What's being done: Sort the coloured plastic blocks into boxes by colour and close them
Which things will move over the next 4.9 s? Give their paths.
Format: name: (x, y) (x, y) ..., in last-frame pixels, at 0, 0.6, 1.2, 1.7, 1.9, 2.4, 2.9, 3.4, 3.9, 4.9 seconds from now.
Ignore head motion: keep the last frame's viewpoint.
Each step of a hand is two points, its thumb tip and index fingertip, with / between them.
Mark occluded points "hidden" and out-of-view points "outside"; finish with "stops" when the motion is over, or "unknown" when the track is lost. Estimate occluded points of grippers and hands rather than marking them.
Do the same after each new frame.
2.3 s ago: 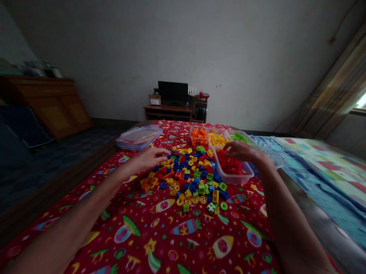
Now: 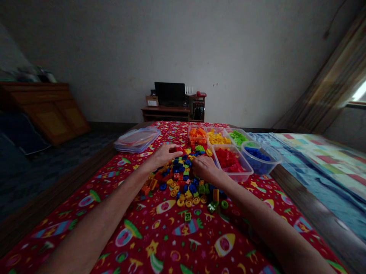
large green block piece: (200, 149) (200, 149) (200, 149) (200, 149) (200, 149) (200, 147) (201, 144) (209, 141) hidden hidden
left hand: (184, 153)/(181, 154) (191, 157)/(185, 161) (176, 147)/(173, 152) unknown
right hand: (194, 167)/(194, 167) (188, 162)/(184, 150) (224, 146)/(220, 143) (214, 148)/(211, 148) (211, 148)/(209, 151) (198, 149)/(194, 148) (202, 147)/(198, 141) (212, 145)/(209, 139) (234, 128)/(234, 126) (238, 137)/(233, 137)

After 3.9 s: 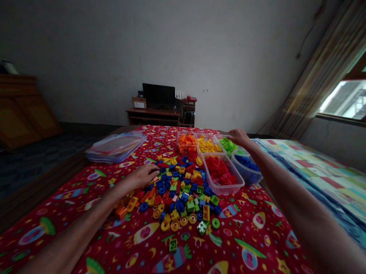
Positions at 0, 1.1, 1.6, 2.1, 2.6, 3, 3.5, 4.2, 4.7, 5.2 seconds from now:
left hand: (159, 172)/(161, 173) (154, 166)/(155, 172) (154, 166)/(155, 172) (154, 166)/(155, 172) (153, 166)/(154, 171) (157, 164)/(158, 156) (163, 174)/(167, 170) (153, 167)/(159, 166) (140, 184)/(143, 182) (172, 174)/(175, 170)
right hand: (225, 136)/(225, 134) (229, 145)/(224, 145) (231, 140)/(224, 138) unknown

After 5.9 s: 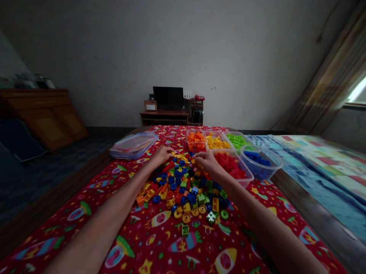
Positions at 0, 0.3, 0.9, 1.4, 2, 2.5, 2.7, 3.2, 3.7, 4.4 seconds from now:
yellow block: (208, 157) (208, 157) (208, 157) (206, 156) (204, 156) (218, 131) hidden hidden hidden hidden
left hand: (173, 155)/(175, 153) (187, 156)/(188, 146) (174, 154)/(176, 152) (178, 160)/(179, 161) (175, 160)/(180, 160) (177, 163)/(180, 164) (177, 163)/(180, 164) (170, 159)/(175, 159) (177, 166)/(179, 165) (185, 162)/(187, 162)
right hand: (195, 159)/(192, 158) (190, 157)/(188, 153) (212, 130)/(213, 127) (206, 152)/(202, 154) (207, 157)/(204, 159) (219, 133)/(215, 131) (208, 140)/(205, 142) (179, 159)/(181, 161) (189, 165)/(184, 165) (193, 161)/(187, 154)

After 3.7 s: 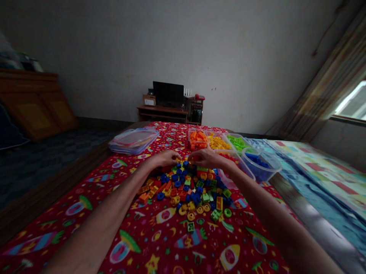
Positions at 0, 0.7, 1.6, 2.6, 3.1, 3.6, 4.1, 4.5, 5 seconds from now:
yellow block: hidden hidden hidden (194, 158) (198, 153) (204, 151) (212, 138) hidden hidden
flat yellow block: hidden hidden hidden hidden hidden hidden hidden (185, 160) (189, 153)
left hand: (179, 163)/(181, 163) (190, 160)/(191, 160) (195, 167)/(194, 165) (196, 162)/(192, 157) (202, 156)/(196, 154) (185, 158)/(186, 158) (190, 161)/(189, 161) (187, 159)/(183, 157) (189, 149)/(186, 145)
right hand: (194, 163)/(188, 162) (199, 159)/(192, 152) (201, 163)/(194, 162) (224, 150)/(220, 148) (197, 159)/(197, 158) (207, 155)/(210, 161) (213, 142)/(212, 144) (192, 161)/(189, 162) (191, 156)/(196, 160)

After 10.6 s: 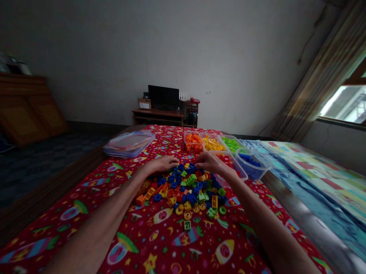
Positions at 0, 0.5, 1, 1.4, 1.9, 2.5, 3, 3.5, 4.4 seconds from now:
red block: hidden hidden hidden hidden hidden hidden (191, 169) (219, 157) hidden
left hand: (180, 165)/(180, 166) (153, 187)/(150, 170) (171, 182)/(173, 178) (193, 170)/(196, 166) (186, 170)/(189, 170) (188, 173)/(188, 171) (187, 170)/(189, 171) (187, 168)/(188, 170) (180, 165)/(183, 166)
right hand: (196, 165)/(197, 168) (193, 174)/(192, 172) (194, 174)/(191, 172) (198, 171)/(195, 170) (197, 172)/(192, 170) (193, 175)/(193, 172) (194, 175)/(190, 172) (221, 156)/(218, 155) (222, 158)/(214, 156)

